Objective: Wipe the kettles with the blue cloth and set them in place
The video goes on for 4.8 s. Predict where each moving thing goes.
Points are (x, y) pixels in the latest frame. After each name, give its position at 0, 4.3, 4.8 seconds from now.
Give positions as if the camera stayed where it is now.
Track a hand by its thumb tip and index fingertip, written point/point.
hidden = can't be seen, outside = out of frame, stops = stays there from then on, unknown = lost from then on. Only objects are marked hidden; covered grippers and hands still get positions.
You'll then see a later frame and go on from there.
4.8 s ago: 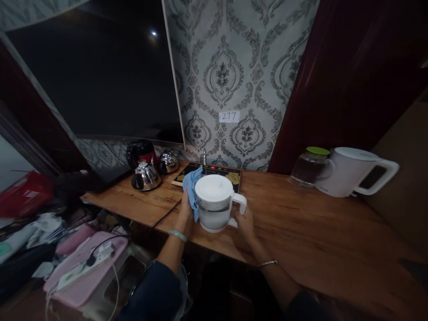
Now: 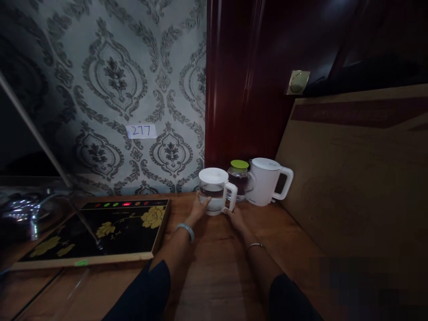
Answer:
left hand: (210, 197)/(204, 190) outside outside
right hand: (223, 209)/(222, 202) (207, 310)/(207, 273) (201, 303)/(205, 279)

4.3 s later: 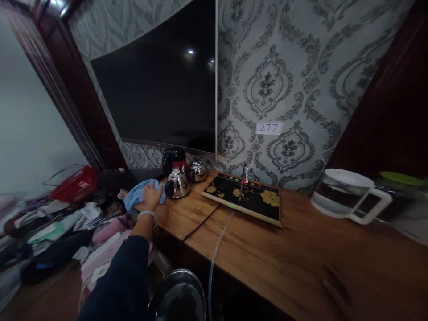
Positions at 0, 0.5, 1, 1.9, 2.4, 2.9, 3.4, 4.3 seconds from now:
steel kettle with black handle and hinged lid: (178, 185) (179, 187) (179, 207) (256, 243) (260, 247) (260, 250) (260, 249) (250, 232)
left hand: (162, 184)/(157, 184) (176, 185)/(173, 190) (173, 212)/(168, 221) (256, 250)/(252, 265) (255, 237)/(257, 260) (257, 240)/(250, 264) (257, 252)/(252, 265) (273, 261)/(274, 254)
right hand: (324, 285)/(322, 258) (323, 274)/(322, 261) (322, 273)/(319, 260) (322, 272)/(319, 260) (324, 273)/(320, 261) (323, 275)/(319, 262) (323, 275)/(319, 262) (276, 268)/(280, 240)

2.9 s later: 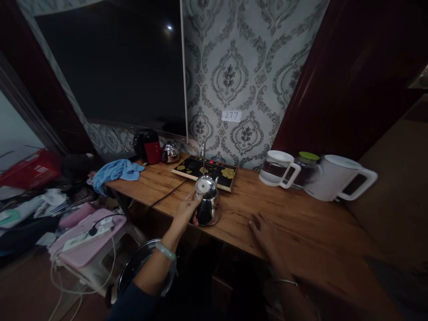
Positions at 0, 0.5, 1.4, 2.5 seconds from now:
steel kettle with black handle and hinged lid: (207, 205) (207, 204) (204, 196) (205, 195)
left hand: (202, 196)/(197, 213) (201, 203)/(199, 214) (215, 211)/(217, 207) (195, 206)/(193, 194)
right hand: (252, 221)/(253, 215) (251, 221)/(253, 215) (219, 217)/(226, 201) (219, 196)/(217, 187)

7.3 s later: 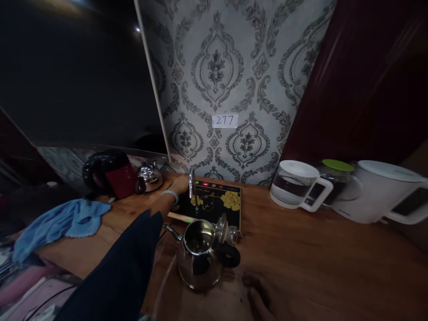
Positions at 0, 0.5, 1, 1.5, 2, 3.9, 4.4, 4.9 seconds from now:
blue cloth: (62, 223) (62, 223) (62, 223) (62, 223) (62, 223) (62, 223) (64, 229) (93, 230)
right hand: (251, 284)/(245, 279) (252, 284)/(245, 280) (253, 287)/(245, 281) (249, 285)/(244, 267) (234, 270)/(235, 244) unknown

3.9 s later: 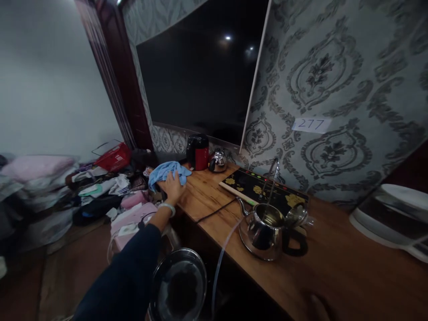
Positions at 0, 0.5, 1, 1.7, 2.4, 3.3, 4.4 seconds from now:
blue cloth: (169, 173) (168, 173) (182, 180) (195, 192) hidden (335, 296) outside
left hand: (185, 184)/(178, 172) (185, 175)/(175, 166) (191, 189)/(194, 186) (213, 198)/(206, 187) unknown

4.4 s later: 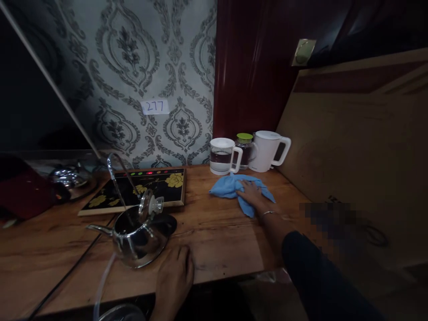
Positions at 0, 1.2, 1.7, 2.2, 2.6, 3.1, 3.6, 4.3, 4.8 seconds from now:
blue cloth: (241, 190) (244, 215) (266, 186) (241, 204) (215, 223) (207, 263) (188, 320) outside (143, 265)
left hand: (188, 257)/(191, 253) (186, 251)/(186, 253) (185, 258)/(189, 255) (189, 268)/(192, 261) (192, 265)/(193, 250) (189, 267)/(192, 259) outside/(166, 301) outside (151, 284)/(145, 248)
right hand: (236, 191)/(237, 182) (255, 212)/(248, 194) (259, 192)/(266, 182) unknown

